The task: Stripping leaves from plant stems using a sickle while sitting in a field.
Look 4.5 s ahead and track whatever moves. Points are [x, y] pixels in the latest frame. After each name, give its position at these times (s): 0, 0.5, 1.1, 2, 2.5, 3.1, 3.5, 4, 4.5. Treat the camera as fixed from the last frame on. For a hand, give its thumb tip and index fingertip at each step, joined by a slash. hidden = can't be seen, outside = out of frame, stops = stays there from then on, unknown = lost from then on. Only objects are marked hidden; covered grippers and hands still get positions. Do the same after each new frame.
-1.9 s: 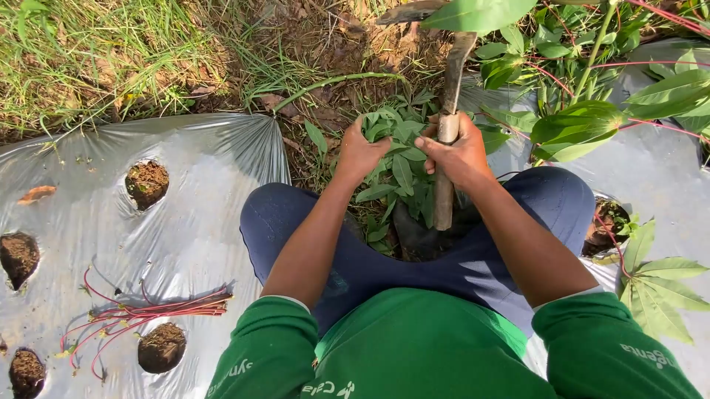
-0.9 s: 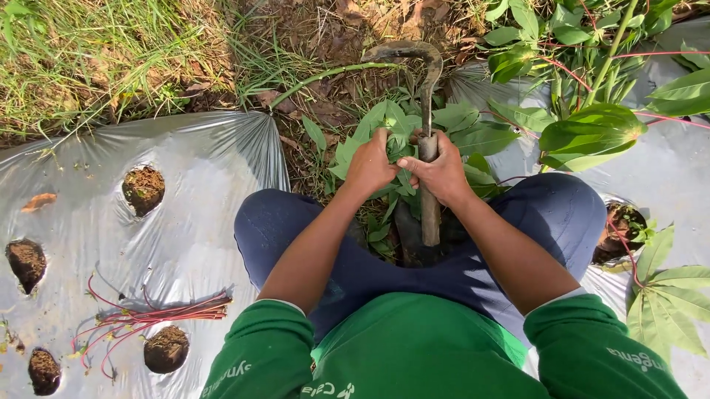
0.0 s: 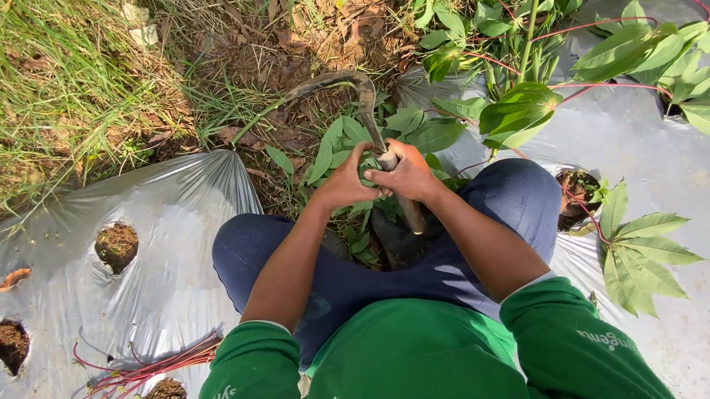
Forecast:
sickle with wooden handle: [372, 131] [385, 125] [400, 101] [417, 100] [398, 109] [433, 107] [440, 110] [444, 113] [434, 118]
bunch of green leaves: [371, 171] [384, 165] [398, 136] [418, 134] [401, 131] [397, 116] [396, 123] [395, 118] [401, 129]
left hand: [387, 196]/[378, 147] [390, 199]/[407, 164] [400, 118]/[405, 133] [434, 156]/[431, 131] [412, 159]/[419, 137] [426, 132]/[405, 124] [412, 139]/[410, 124] [417, 123]/[404, 144] [419, 142]/[416, 139]
right hand: [366, 174]/[372, 162] [382, 171]/[387, 155] [396, 144]/[409, 106] [416, 143]/[427, 112] [398, 140]/[404, 108] [419, 128]/[433, 114] [425, 126]/[435, 127] [432, 117]/[443, 128] [415, 132]/[429, 136]

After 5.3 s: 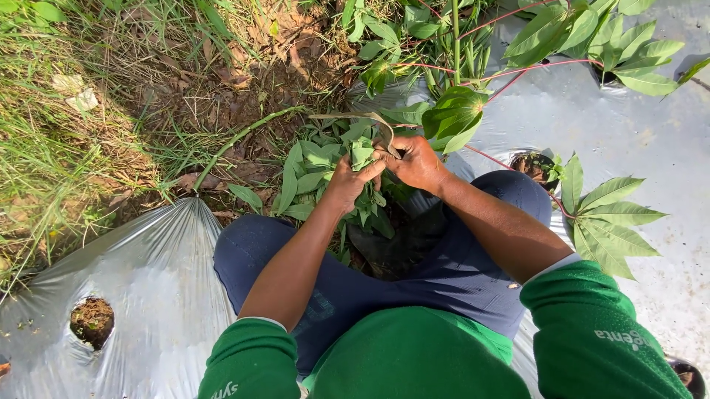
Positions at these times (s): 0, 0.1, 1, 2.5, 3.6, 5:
sickle with wooden handle: [389, 139] [390, 139] [394, 139] [378, 182] [328, 190] [324, 160]
bunch of green leaves: [362, 154] [361, 154] [343, 147] [332, 166] [281, 188] [302, 186]
left hand: [385, 162]/[379, 160] [385, 162]/[378, 155] [360, 147]/[360, 160] [354, 162]/[326, 167] [299, 196]/[301, 208] [317, 196]/[295, 194]
right hand: [378, 155]/[379, 156] [377, 153]/[375, 152] [383, 147]/[401, 156] [380, 179]/[379, 173] [321, 175]/[337, 179] [311, 194]/[310, 167]

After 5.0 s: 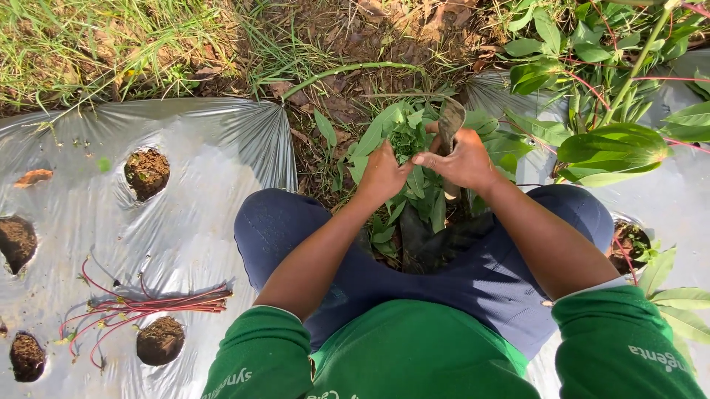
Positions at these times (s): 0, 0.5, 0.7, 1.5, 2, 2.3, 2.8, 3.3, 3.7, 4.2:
sickle with wooden handle: [448, 131] [440, 136] [441, 137] [434, 139] [435, 165] [434, 160] [436, 161] [432, 159] [460, 118] [441, 134]
bunch of green leaves: [406, 144] [422, 151] [421, 153] [409, 146] [388, 127] [388, 126] [388, 131] [389, 131] [400, 141] [413, 144]
left hand: [414, 162]/[389, 147] [425, 180]/[413, 145] [426, 182]/[416, 151] [418, 161]/[414, 171] [407, 132]/[394, 136] [410, 132]/[404, 126] [410, 136]/[407, 132] [407, 143]/[412, 140] [423, 142]/[396, 150] [418, 165]/[400, 142]
right hand: [418, 158]/[427, 130] [420, 166]/[427, 151] [419, 165]/[424, 157] [421, 156]/[436, 143] [437, 157]/[443, 160] [439, 158]/[445, 158] [435, 147]/[447, 151] [431, 145]/[446, 149] [465, 131]/[471, 134] [419, 162]/[434, 154]

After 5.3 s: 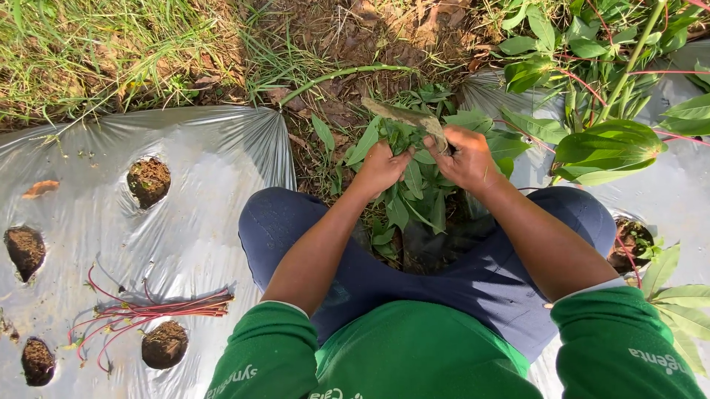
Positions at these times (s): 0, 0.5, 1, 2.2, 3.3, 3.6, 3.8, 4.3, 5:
sickle with wooden handle: [437, 133] [426, 155] [428, 160] [457, 114] [441, 134] [426, 162] [429, 164] [429, 155] [425, 153]
bunch of green leaves: [398, 137] [380, 120] [382, 121] [392, 135] [404, 140] [386, 127] [383, 129] [385, 128] [391, 126]
left hand: [412, 151]/[409, 166] [400, 139]/[397, 133] [403, 136]/[399, 129] [405, 142]/[388, 145] [419, 161]/[409, 157] [402, 131]/[406, 147] [399, 130]/[400, 142] [403, 139]/[409, 144] [392, 155]/[397, 176]
right hand: [424, 138]/[431, 146] [436, 160]/[440, 156] [435, 167]/[443, 159] [443, 123]/[455, 143] [418, 149]/[424, 135] [424, 164]/[437, 162] [428, 163]/[438, 162] [431, 152]/[444, 152] [429, 149]/[440, 150]

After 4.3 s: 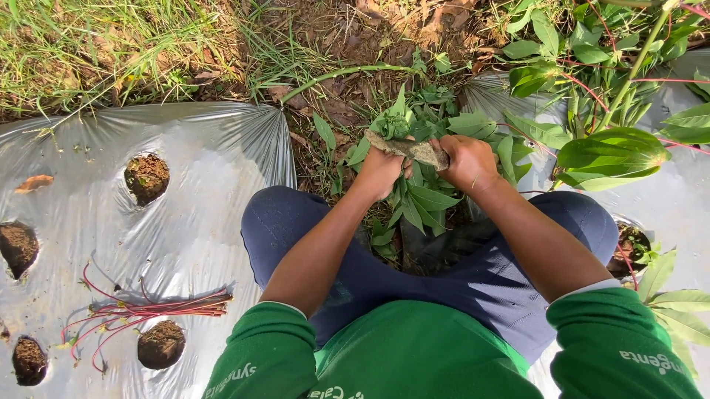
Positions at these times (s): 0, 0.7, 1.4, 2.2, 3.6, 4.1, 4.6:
sickle with wooden handle: [434, 156] [429, 155] [422, 156] [427, 142] [433, 149] [449, 133] [428, 156]
bunch of green leaves: [390, 129] [396, 126] [393, 129] [399, 144] [407, 156] [391, 136] [387, 121]
left hand: [408, 140]/[415, 145] [396, 155]/[400, 176] [394, 156]/[385, 174] [415, 153]/[394, 152] [434, 187]/[419, 162] [408, 153]/[403, 144] [402, 126]/[400, 129]
right hand: [436, 154]/[449, 154] [433, 151]/[445, 152] [432, 162]/[437, 156] [434, 157]/[445, 152] [425, 178]/[417, 158] [436, 137]/[456, 159] [431, 163]/[442, 160]

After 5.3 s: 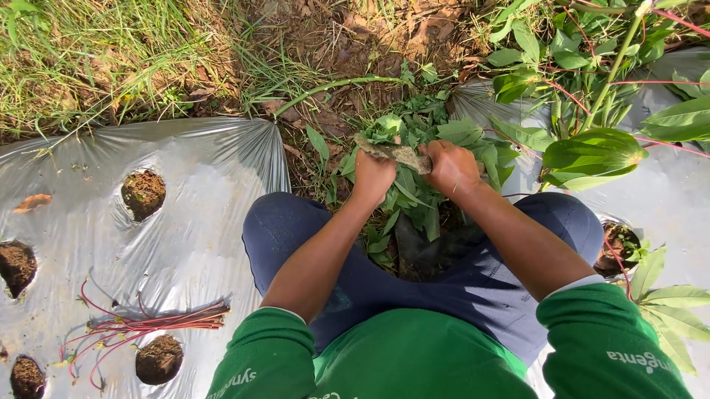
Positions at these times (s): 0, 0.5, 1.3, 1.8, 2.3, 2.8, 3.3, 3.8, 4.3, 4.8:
sickle with wooden handle: [419, 162] [416, 160] [447, 145] [511, 156] [505, 158] [487, 153] [511, 164] [467, 178] [464, 173] [453, 166]
bunch of green leaves: [384, 133] [388, 135] [421, 155] [474, 159] [470, 162] [464, 173] [440, 142] [447, 138] [437, 138] [435, 143]
left hand: [402, 147]/[399, 136] [395, 158]/[388, 159] [433, 163]/[417, 171] [466, 173]/[460, 155] [457, 187]/[456, 187] [478, 208]/[462, 216] [452, 148]/[457, 141] [453, 152]/[456, 162] [442, 155]/[457, 150] [439, 165]/[432, 161]
right hand: [425, 172]/[434, 158] [422, 156]/[432, 156] [418, 180]/[436, 153] [466, 175]/[483, 183] [466, 179]/[491, 192] [469, 181]/[472, 182] [484, 163]/[485, 182] [462, 189]/[480, 192] [462, 172]/[476, 179] [454, 176]/[466, 177]

